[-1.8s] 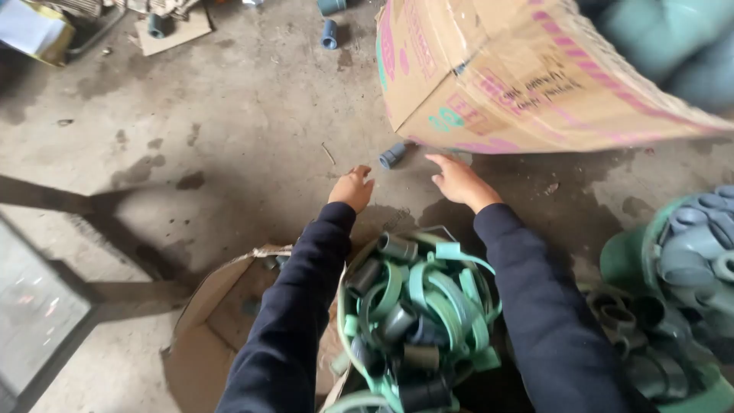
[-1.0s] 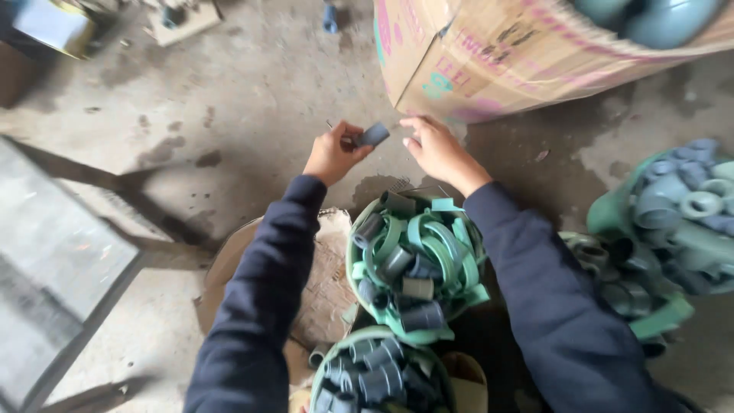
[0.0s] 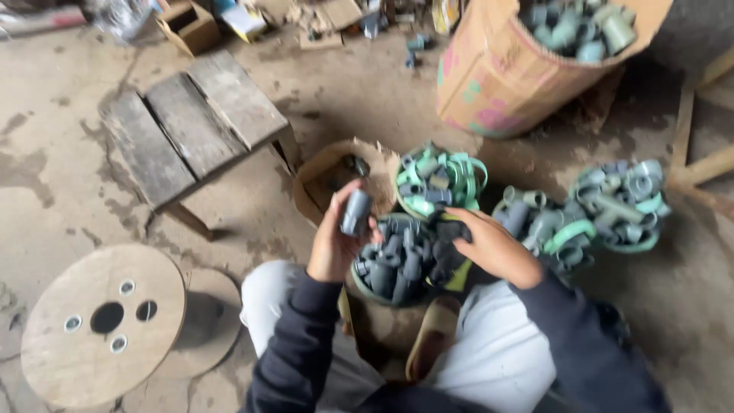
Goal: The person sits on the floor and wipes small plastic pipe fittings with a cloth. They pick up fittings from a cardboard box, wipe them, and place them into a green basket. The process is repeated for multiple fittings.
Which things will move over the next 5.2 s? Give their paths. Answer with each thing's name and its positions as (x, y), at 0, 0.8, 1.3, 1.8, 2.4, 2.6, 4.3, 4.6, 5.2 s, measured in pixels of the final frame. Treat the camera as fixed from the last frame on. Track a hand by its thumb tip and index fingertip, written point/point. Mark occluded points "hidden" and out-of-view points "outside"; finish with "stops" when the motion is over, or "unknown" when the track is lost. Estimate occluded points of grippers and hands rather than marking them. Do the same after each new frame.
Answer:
blue-gray pipe coupling: (356, 213) (384, 214) (388, 225) (386, 214) (407, 226) (427, 207) (493, 215) (493, 217) (505, 141)
lime green and dark gray cloth: (450, 252) (405, 208) (409, 216) (403, 219) (426, 264) (449, 247) hidden hidden hidden
left hand: (335, 199)/(358, 181) (369, 212)/(376, 195) (371, 213)/(388, 208) (371, 206)/(389, 198) (383, 203)/(414, 207) (407, 184)/(434, 190) (498, 197)/(494, 200) (496, 196)/(493, 201) (497, 126)/(495, 133)
right hand: (456, 243)/(443, 209) (402, 215)/(402, 202) (409, 216)/(405, 213) (402, 212)/(398, 220) (426, 227)/(426, 249) (462, 214)/(453, 228) unknown

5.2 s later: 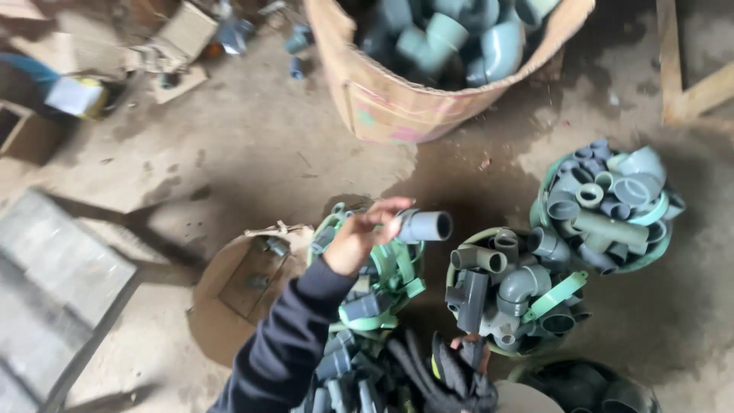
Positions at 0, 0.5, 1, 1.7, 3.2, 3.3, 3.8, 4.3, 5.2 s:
blue-gray pipe coupling: (424, 226) outside outside outside outside outside outside outside (350, 407)
left hand: (402, 222)/(405, 228) outside outside outside outside outside outside outside (312, 412)/(312, 405)

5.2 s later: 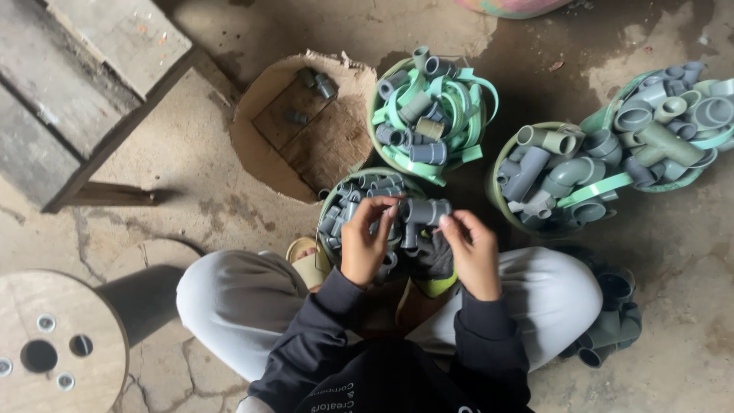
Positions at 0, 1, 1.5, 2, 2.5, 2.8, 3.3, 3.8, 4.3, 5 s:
blue-gray pipe coupling: (424, 211) (449, 109) stops
lime green and dark gray cloth: (434, 262) (479, 167) (420, 264) (465, 255) (499, 204) (505, 207) (488, 213) (365, 314) (388, 315) (397, 323)
dark gray-green threaded pipe adapter: (295, 116) (295, 116) (295, 116) (295, 116) (314, 127) (331, 136) (378, 162) (338, 290) (341, 312) (355, 319)
left hand: (394, 205)/(394, 200) (406, 142)/(404, 148) (405, 248)/(402, 239) (311, 162)/(316, 159) (296, 126)/(300, 110) (306, 122)/(293, 108) (363, 138)/(388, 127) (318, 270)/(340, 272) (309, 287)/(340, 277) (320, 361)/(364, 298)
right hand: (444, 218)/(443, 218) (500, 129)/(488, 136) (428, 268)/(438, 216) (520, 224)/(480, 211) (559, 173)/(551, 165) (566, 175)/(559, 165) (546, 182)/(543, 179) (357, 317)/(356, 314) (381, 320)/(389, 314) (375, 323)/(396, 321)

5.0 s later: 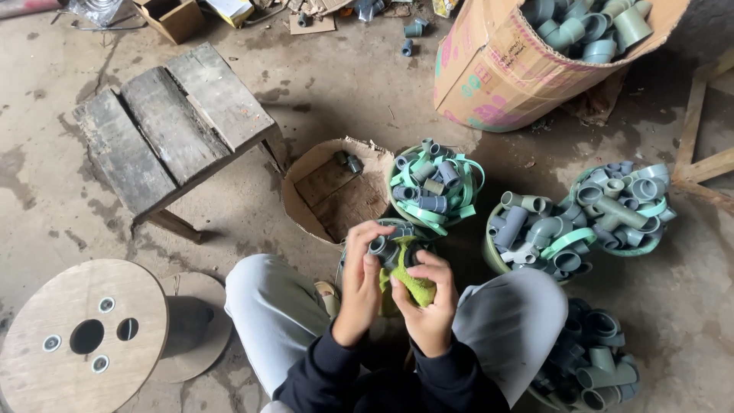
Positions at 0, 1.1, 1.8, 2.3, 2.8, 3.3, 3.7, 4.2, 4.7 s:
lime green and dark gray cloth: (411, 279) (422, 273) (425, 275) (428, 286) (414, 299) (422, 288) (427, 266) (396, 278) (387, 256)
dark gray-green threaded pipe adapter: (384, 249) (394, 263) (407, 264) (417, 262) (408, 268) (386, 273) (384, 270) (376, 262) (367, 259)
left hand: (362, 259)/(390, 237) (384, 261)/(381, 255) (403, 268)/(401, 253) (395, 280)/(399, 236) (404, 276)/(406, 263) (382, 279)/(380, 269) (371, 269)/(378, 244) (363, 260)/(378, 255) (373, 263)/(371, 248)
right hand: (394, 281)/(410, 274) (418, 280)/(465, 261) (410, 283)/(477, 237) (424, 275)/(466, 252) (420, 278)/(441, 237) (435, 261)/(441, 246) (403, 289)/(435, 255) (376, 277)/(386, 230) (383, 252)/(403, 219)

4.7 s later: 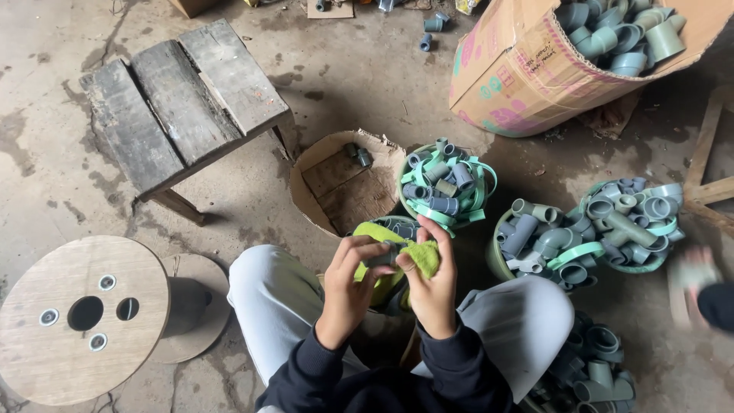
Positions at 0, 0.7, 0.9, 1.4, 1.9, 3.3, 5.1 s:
lime green and dark gray cloth: (404, 255) (415, 256) (405, 297) (425, 248) (410, 310) (494, 252) (471, 223)
dark gray-green threaded pipe adapter: (385, 257) (393, 259) (409, 264) (396, 252) (406, 262) (443, 147) hidden
olive pipe fitting: (351, 150) (351, 150) (351, 150) (351, 150) (351, 150) (351, 150) (378, 135)
left hand: (390, 261)/(388, 245) (392, 268)/(391, 248) (392, 269)/(416, 273) (387, 258)/(386, 245) (408, 270)/(397, 239) (449, 144)/(446, 148) (370, 131)/(372, 122)
right hand: (400, 250)/(423, 218) (411, 258)/(432, 238) (425, 244)/(430, 226) (409, 264)/(422, 249) (412, 263)/(404, 250) (510, 252)/(509, 250) (513, 244)/(481, 236)

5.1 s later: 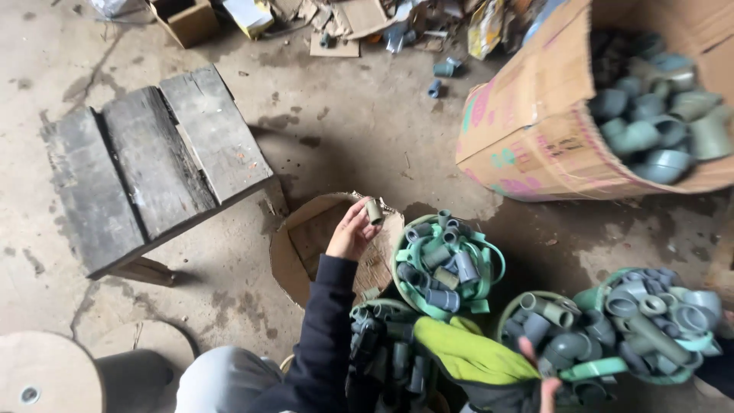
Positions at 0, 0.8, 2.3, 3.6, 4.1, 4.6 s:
lime green and dark gray cloth: (476, 361) outside outside outside outside outside
olive pipe fitting: (374, 211) outside outside outside outside outside
left hand: (365, 211)/(368, 198) outside outside outside outside outside
right hand: (526, 390)/(487, 367) outside outside outside outside/(425, 404) outside

